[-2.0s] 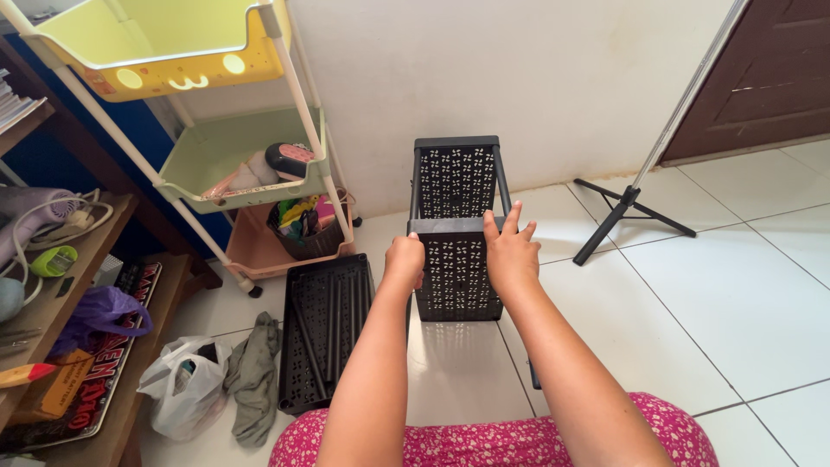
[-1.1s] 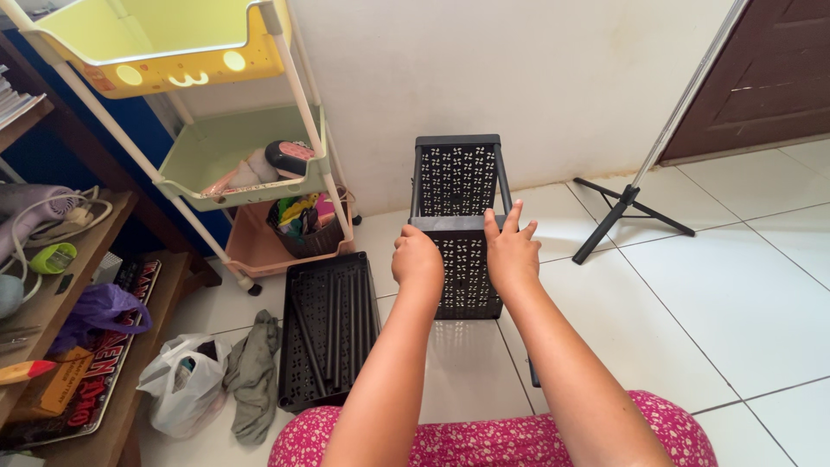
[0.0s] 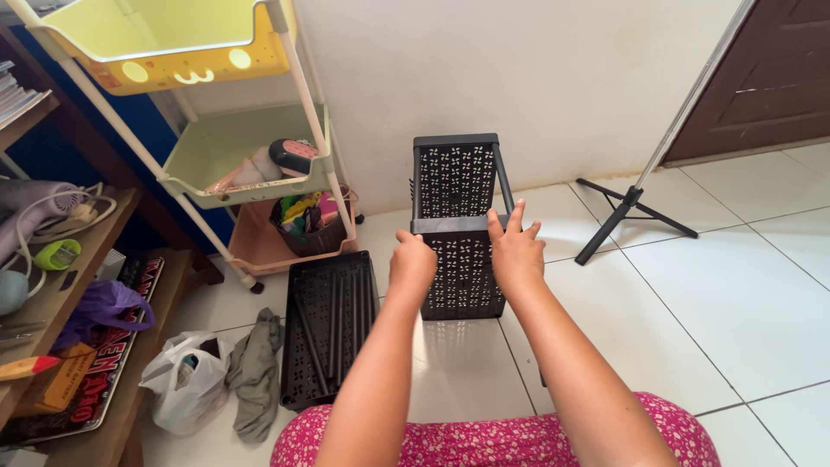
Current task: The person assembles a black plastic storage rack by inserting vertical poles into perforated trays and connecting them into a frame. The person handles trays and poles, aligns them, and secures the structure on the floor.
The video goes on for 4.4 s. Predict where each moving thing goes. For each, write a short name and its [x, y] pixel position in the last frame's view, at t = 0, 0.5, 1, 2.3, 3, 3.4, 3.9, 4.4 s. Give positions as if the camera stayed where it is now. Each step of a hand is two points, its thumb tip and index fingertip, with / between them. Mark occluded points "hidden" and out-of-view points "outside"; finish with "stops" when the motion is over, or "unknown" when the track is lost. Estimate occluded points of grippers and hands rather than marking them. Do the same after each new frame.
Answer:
black plastic storage rack: [458, 230] [459, 231] [456, 228] [450, 229] [435, 233] stops
black plastic pole: [503, 179] [504, 181] [502, 178] [493, 179] [473, 181] stops
left hand: [418, 236]/[407, 243] [420, 239]/[413, 248] [356, 278]/[345, 276] [434, 222]/[435, 210] [454, 242]/[445, 217] [461, 231]/[445, 217] stops
right hand: [505, 245]/[495, 208] [504, 244]/[495, 208] [509, 245]/[494, 208] [509, 243]/[489, 209] [491, 243]/[477, 211] [491, 244]/[504, 219] [493, 233]/[505, 242] [493, 231]/[501, 240]

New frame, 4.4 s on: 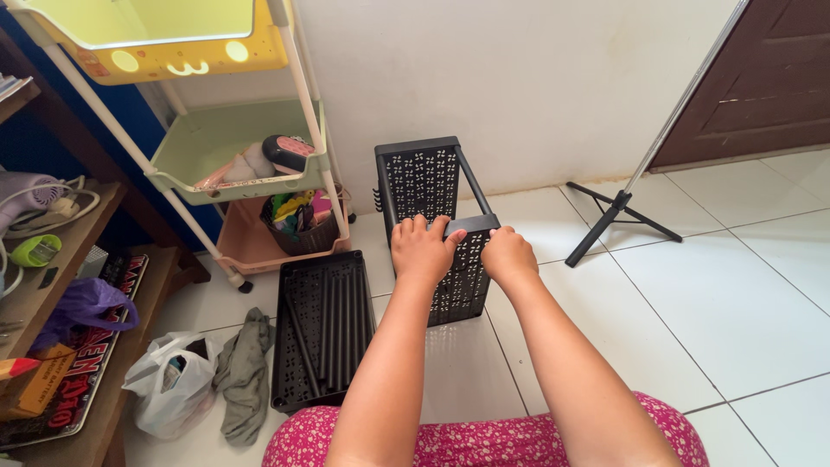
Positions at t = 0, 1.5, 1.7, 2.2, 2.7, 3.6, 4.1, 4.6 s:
right hand: [495, 232]/[503, 240] [500, 229]/[507, 242] [497, 230]/[511, 240] [498, 230]/[512, 235] [497, 232]/[511, 236] [494, 247]/[507, 222] [498, 247]/[505, 226] [496, 235]/[504, 229]

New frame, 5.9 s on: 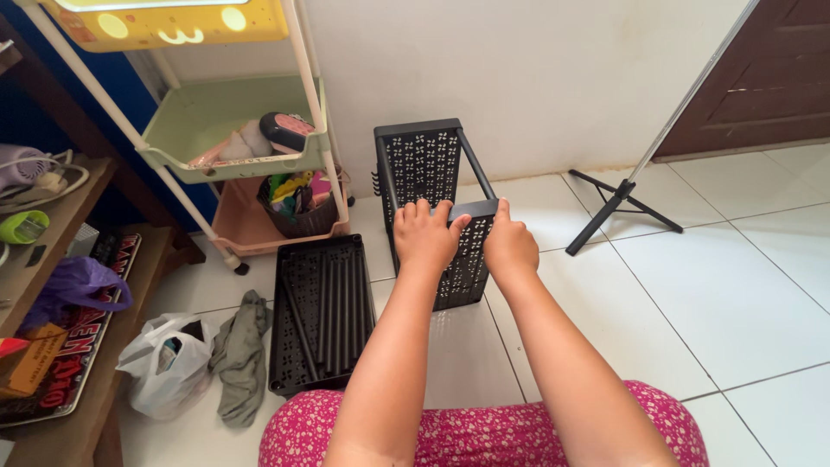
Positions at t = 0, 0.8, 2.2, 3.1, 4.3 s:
black plastic storage rack: [432, 214] [435, 212] [454, 218] [462, 236] [454, 249]
black plastic pole: [476, 165] [477, 161] [505, 191] [520, 232] [503, 328]
left hand: [467, 216]/[445, 204] [462, 214]/[449, 191] [373, 252]/[385, 245] [421, 303]/[425, 297] [414, 306]/[388, 278]
right hand: [499, 226]/[506, 200] [501, 212]/[518, 195] [434, 278]/[449, 251] [448, 334]/[457, 310] [532, 294]/[534, 279]

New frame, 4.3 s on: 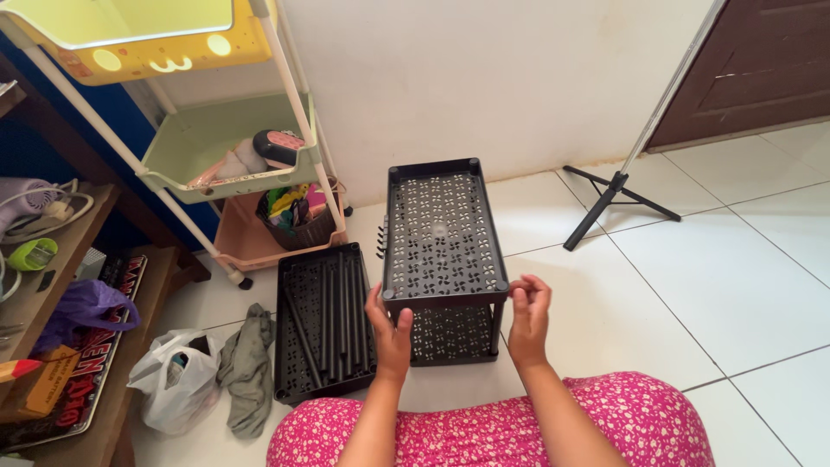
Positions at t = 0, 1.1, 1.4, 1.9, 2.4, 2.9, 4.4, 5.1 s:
black plastic storage rack: [442, 253] [444, 254] [443, 255] [445, 254] [444, 255] [445, 254] [445, 236] [439, 237]
black plastic pole: [497, 327] [497, 325] [496, 327] [498, 330] [497, 330] [497, 329] [496, 305] [492, 308]
left hand: [406, 311]/[380, 285] [392, 289]/[386, 267] [391, 290]/[385, 268] [396, 293]/[390, 272] [397, 293]/[389, 272] [395, 299]/[387, 269] [404, 285]/[407, 278] [384, 279]/[407, 301]
right hand: [522, 292]/[524, 277] [504, 298]/[488, 288] [503, 298]/[488, 286] [509, 293]/[497, 308] [510, 296]/[493, 305] [511, 293]/[491, 301] [508, 274]/[491, 284] [500, 280]/[488, 292]

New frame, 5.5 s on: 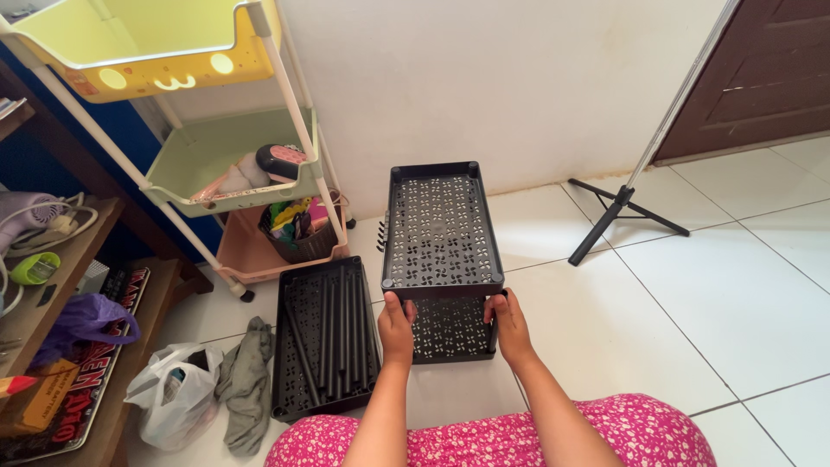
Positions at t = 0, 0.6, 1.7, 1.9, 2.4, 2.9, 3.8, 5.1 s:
left hand: [386, 295]/[411, 312] [382, 296]/[409, 316] [376, 297]/[404, 314] [379, 297]/[406, 313] [405, 296]/[400, 293] [408, 295]/[400, 297] [411, 295]/[404, 301] [419, 293]/[410, 294]
right hand: [502, 296]/[491, 308] [502, 298]/[491, 308] [485, 306]/[492, 296] [485, 306]/[494, 299] [489, 309]/[491, 295] [487, 306]/[495, 297] [487, 311]/[495, 303] [488, 316]/[503, 314]

